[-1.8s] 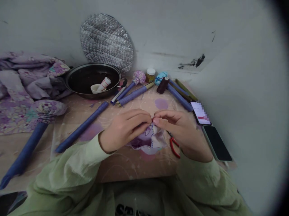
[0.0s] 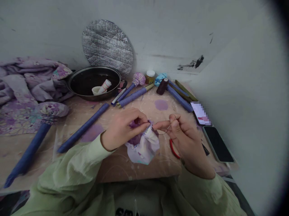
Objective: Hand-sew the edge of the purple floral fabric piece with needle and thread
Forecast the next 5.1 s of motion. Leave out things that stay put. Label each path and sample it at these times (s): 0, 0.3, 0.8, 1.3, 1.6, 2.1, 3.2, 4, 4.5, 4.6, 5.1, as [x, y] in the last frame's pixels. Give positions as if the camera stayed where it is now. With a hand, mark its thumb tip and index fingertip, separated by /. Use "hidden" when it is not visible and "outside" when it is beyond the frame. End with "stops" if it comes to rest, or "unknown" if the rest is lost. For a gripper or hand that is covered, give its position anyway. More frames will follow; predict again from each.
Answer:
small purple floral fabric piece: [143, 144] [142, 140] [147, 137] [148, 127] [147, 126] [149, 125] [151, 126] stops
sewing needle with dark thread: [176, 118] [176, 121] [223, 124] [198, 132] [160, 129] [152, 137] stops
left hand: [149, 123]/[146, 124] [152, 125]/[152, 124] [155, 127]/[154, 124] [154, 120]/[153, 118] [151, 123]/[154, 123] [148, 132]/[150, 134] [150, 134]/[151, 139] [149, 135]/[148, 141] [150, 136]/[148, 141] stops
right hand: [172, 119]/[170, 125] [172, 122]/[169, 126] [228, 123]/[224, 125] [198, 132]/[195, 132] [161, 133]/[160, 134] [154, 140]/[152, 141] stops

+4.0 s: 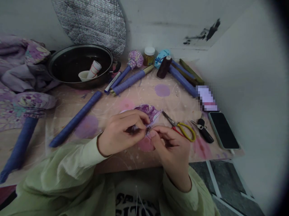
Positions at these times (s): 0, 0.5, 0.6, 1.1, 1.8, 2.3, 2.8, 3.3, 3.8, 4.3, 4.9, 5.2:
small purple floral fabric piece: [149, 116] [149, 116] [149, 117] [150, 117] [148, 117] [149, 119] [144, 120] [140, 127] stops
sewing needle with dark thread: [149, 130] [150, 130] [150, 130] [150, 130] [151, 129] [149, 131] [146, 136] [143, 146] stops
left hand: [146, 127]/[144, 135] [147, 128]/[145, 135] [147, 128]/[145, 135] [148, 130]/[146, 136] [148, 129]/[153, 127] [147, 129]/[155, 122] [142, 135]/[143, 132] [139, 150]/[140, 158] [138, 149]/[138, 154] [139, 146]/[134, 153] [140, 148]/[137, 150] [140, 148]/[136, 153]
right hand: [151, 132]/[148, 134] [151, 133]/[149, 133] [152, 133]/[149, 134] [151, 133]/[148, 134] [152, 132]/[149, 138] [151, 133]/[147, 138] [148, 140]/[144, 146] [145, 148]/[143, 155] [144, 148]/[141, 149] [147, 150]/[144, 154] [145, 149]/[144, 153] [145, 149]/[143, 154]

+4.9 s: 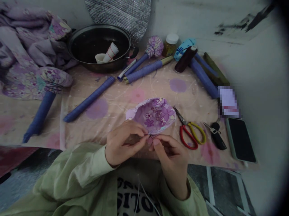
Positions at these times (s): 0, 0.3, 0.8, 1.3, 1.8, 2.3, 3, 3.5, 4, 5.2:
small purple floral fabric piece: [153, 116] [153, 116] [152, 117] [150, 116] [152, 121] [151, 123] [149, 119] [166, 174] [165, 122] [158, 114]
sewing needle with dark thread: [151, 137] [151, 137] [170, 130] [151, 130] [167, 105] [174, 99] [180, 111] hidden [234, 112] [172, 105]
left hand: [148, 137]/[146, 138] [148, 138]/[144, 141] [146, 136]/[140, 139] [149, 136]/[143, 138] [150, 140]/[142, 142] [148, 142]/[140, 144] [145, 121]/[140, 124] [195, 140]/[188, 113] [179, 102]/[178, 99] [168, 100]/[169, 99]
right hand: [153, 140]/[150, 143] [152, 139]/[149, 144] [175, 135]/[171, 132] [151, 129]/[149, 134] [165, 103]/[164, 111] [173, 94]/[178, 99] [176, 114]/[170, 124] unknown

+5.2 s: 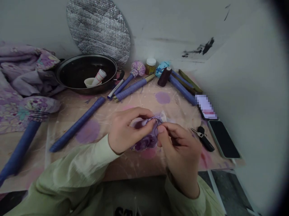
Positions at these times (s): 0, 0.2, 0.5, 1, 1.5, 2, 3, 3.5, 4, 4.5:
small purple floral fabric piece: [148, 133] [148, 133] [148, 133] [152, 132] [156, 121] [149, 140] [151, 144] [155, 145] [155, 143] [152, 149]
sewing needle with dark thread: [158, 122] [158, 123] [159, 123] [160, 125] [162, 128] [160, 128] [162, 117] [179, 104] [182, 96] [188, 115]
left hand: [154, 119]/[154, 119] [154, 121]/[155, 120] [155, 121]/[157, 122] [157, 126]/[161, 128] [156, 133]/[163, 135] [158, 128]/[163, 131] [160, 130]/[160, 131] [162, 138]/[162, 139] [159, 137]/[159, 139] [157, 124]/[148, 125]
right hand: [159, 129]/[156, 129] [159, 128]/[156, 130] [161, 128]/[157, 130] [161, 129]/[157, 131] [160, 133]/[158, 135] [160, 132]/[159, 134] [160, 121]/[159, 125] [186, 87]/[187, 99] [183, 90]/[187, 95] [185, 116]/[179, 124]

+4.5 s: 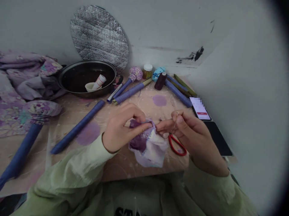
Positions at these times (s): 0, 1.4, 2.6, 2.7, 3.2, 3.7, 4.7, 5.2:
small purple floral fabric piece: [148, 145] [148, 128] [150, 140] [149, 140] [154, 145] [157, 155] [139, 109] [138, 108]
sewing needle with dark thread: [179, 115] [158, 141] [158, 140] [158, 140] [166, 156] [166, 186] [147, 125] [140, 125]
left hand: [153, 123]/[145, 124] [152, 135]/[157, 141] [153, 139]/[163, 134] [152, 138]/[162, 132] [155, 147]/[164, 139] [157, 175]/[162, 170] [140, 120]/[141, 117] [135, 123]/[135, 119]
right hand: [176, 115]/[171, 123] [161, 144]/[159, 149] [161, 143]/[158, 148] [160, 142]/[158, 147] [166, 158]/[164, 162] [165, 188]/[165, 196] [147, 126]/[146, 130] [142, 127]/[141, 130]

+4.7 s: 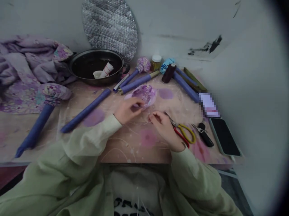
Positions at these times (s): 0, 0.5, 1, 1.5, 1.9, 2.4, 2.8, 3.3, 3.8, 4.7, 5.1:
sewing needle with dark thread: [150, 115] [143, 114] stops
left hand: [143, 108]/[145, 106] [138, 112]/[138, 108] [142, 112]/[141, 109] [141, 110]/[141, 110] [142, 112]/[141, 111] stops
right hand: [150, 115]/[148, 119] [145, 116]/[144, 118] stops

